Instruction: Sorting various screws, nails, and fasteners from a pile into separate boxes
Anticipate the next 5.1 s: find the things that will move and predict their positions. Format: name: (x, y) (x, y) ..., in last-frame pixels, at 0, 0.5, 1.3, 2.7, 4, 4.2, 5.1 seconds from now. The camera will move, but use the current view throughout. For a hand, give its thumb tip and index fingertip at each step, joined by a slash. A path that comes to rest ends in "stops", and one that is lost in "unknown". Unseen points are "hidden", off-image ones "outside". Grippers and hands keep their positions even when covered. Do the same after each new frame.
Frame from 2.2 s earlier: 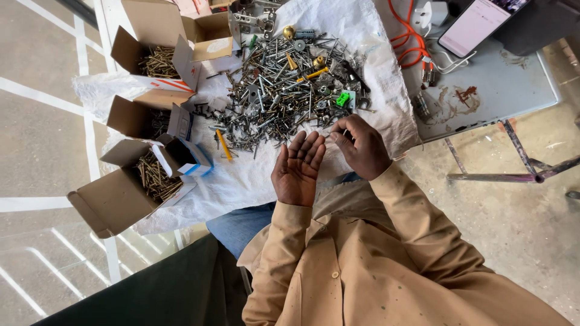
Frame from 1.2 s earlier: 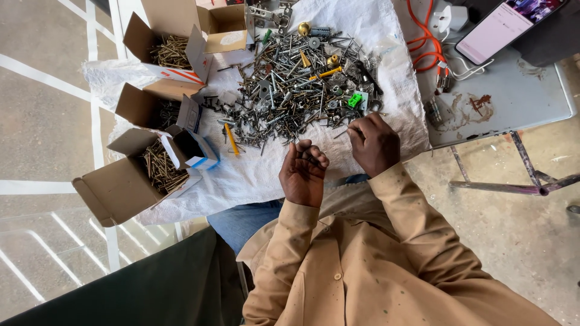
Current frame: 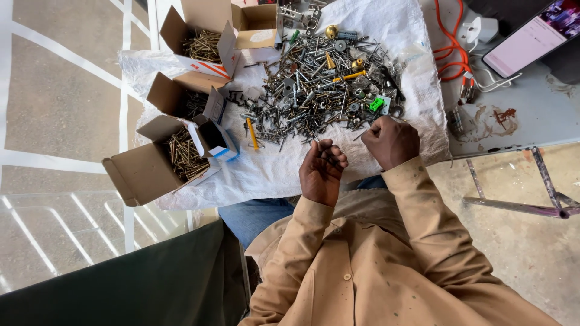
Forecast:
left hand: (314, 144)/(330, 143) (312, 141)/(336, 135) (313, 144)/(335, 136) (317, 142)/(341, 134) stops
right hand: (371, 132)/(375, 135) (354, 146)/(351, 144) (379, 125)/(380, 117) (376, 132)/(378, 125) (369, 132)/(363, 130) (347, 141)/(345, 140) (389, 122)/(391, 118)

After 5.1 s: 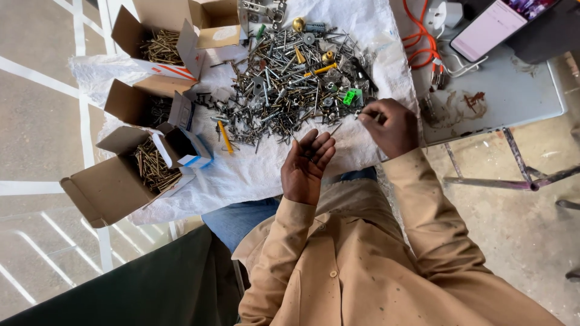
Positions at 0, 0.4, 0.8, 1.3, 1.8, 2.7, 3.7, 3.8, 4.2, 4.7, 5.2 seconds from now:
right hand: (362, 117)/(365, 111) (359, 120)/(363, 108) (351, 119)/(354, 112) (363, 116)/(362, 108) (347, 117)/(350, 114) (349, 112)/(347, 115) (343, 129)/(343, 124) (344, 129)/(344, 123) (341, 122)/(341, 120) (334, 116)/(332, 111) (332, 118)/(329, 111)

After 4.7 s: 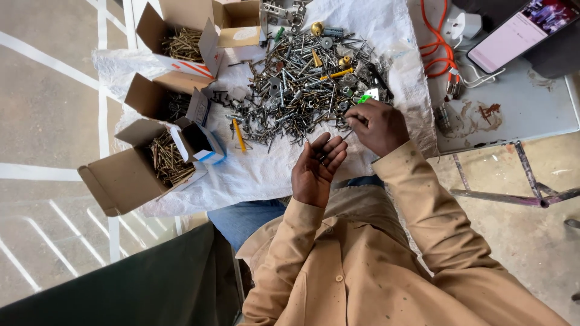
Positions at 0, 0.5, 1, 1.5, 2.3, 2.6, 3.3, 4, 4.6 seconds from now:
right hand: (349, 119)/(348, 114) (347, 121)/(344, 114) (342, 123)/(341, 118) (348, 110)/(349, 111) (346, 126)/(345, 119) (346, 133)/(347, 129) (341, 129)/(334, 124) (340, 131)/(347, 130) (340, 127)/(336, 126)

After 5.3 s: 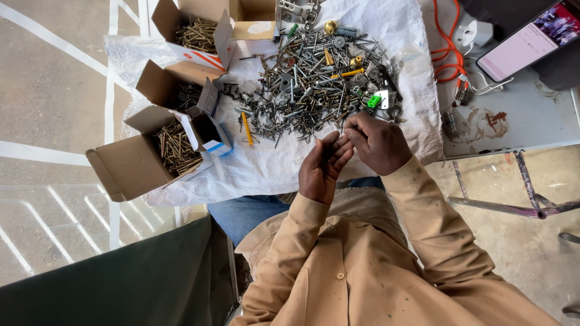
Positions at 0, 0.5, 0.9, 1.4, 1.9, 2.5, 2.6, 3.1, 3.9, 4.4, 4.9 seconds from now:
short yellow pencil: (246, 129) (246, 129) (246, 129) (246, 129) hidden hidden hidden hidden (279, 108) (290, 116) (290, 116)
handful of small black screws: (328, 155) (328, 155) (321, 154) (283, 145) (237, 135) hidden hidden hidden hidden hidden hidden
left hand: (318, 140)/(337, 133) (315, 142)/(333, 135) (304, 137)/(323, 137) (338, 154)/(341, 134) (177, 145)/(156, 140) (180, 144)/(170, 143) (183, 146)/(172, 144) (188, 148)/(167, 144) (253, 170)/(249, 164) (255, 172)/(251, 167) (266, 170)/(265, 166)
right hand: (346, 128)/(347, 125) (332, 142)/(337, 138) (354, 129)/(337, 133) (322, 124)/(303, 130) (257, 96)/(217, 111) (183, 105)/(157, 117) (171, 116)/(152, 126) (175, 138)/(163, 119) (279, 124)/(277, 120) (314, 127)/(310, 125) (333, 129)/(330, 126)

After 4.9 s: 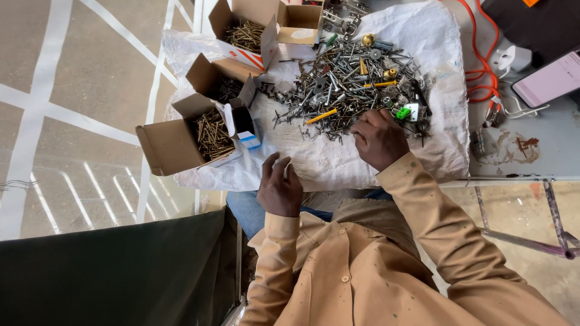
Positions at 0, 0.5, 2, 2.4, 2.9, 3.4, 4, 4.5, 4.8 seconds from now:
left hand: (291, 165)/(290, 161) (332, 161)/(330, 158) (290, 135)/(310, 126) (274, 139)/(293, 130) (274, 138)/(294, 129) (281, 137)/(302, 128) (283, 136)/(303, 126) (290, 139)/(305, 130) (290, 140)/(306, 131)
right hand: (358, 136)/(356, 133) (344, 132)/(343, 128) (322, 128)/(318, 126) (328, 137)/(328, 127) (328, 129)/(328, 126) (305, 131)/(303, 130) (336, 131)/(335, 125) (336, 138)/(337, 136) (338, 130)/(337, 129)

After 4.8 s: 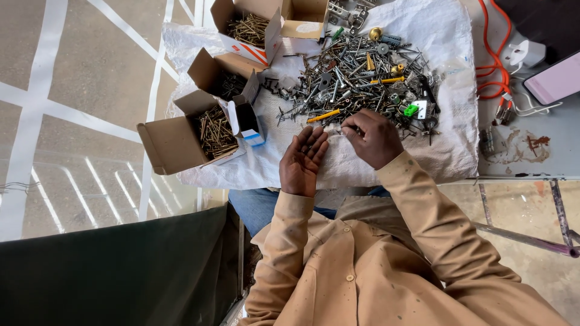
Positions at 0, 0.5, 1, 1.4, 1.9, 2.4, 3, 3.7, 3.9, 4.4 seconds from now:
handful of small dark screws: (306, 148) (307, 148) (304, 149) (305, 149) (303, 149) (297, 154) (303, 159) (320, 150) stops
left hand: (295, 137)/(311, 128) (294, 137)/(312, 129) (293, 138)/(310, 129) (292, 138)/(311, 129) (290, 138)/(308, 129) (283, 145)/(301, 134) (290, 148)/(308, 139) (309, 137)/(326, 129) stops
right hand: (344, 127)/(344, 126) (337, 134)/(340, 129) (341, 130)/(340, 129) (329, 126)/(323, 125) (340, 139)/(333, 137) (336, 139)/(333, 134) (316, 140)/(310, 139) (347, 133)/(344, 128) (348, 136)/(346, 133) (336, 137)/(334, 137)

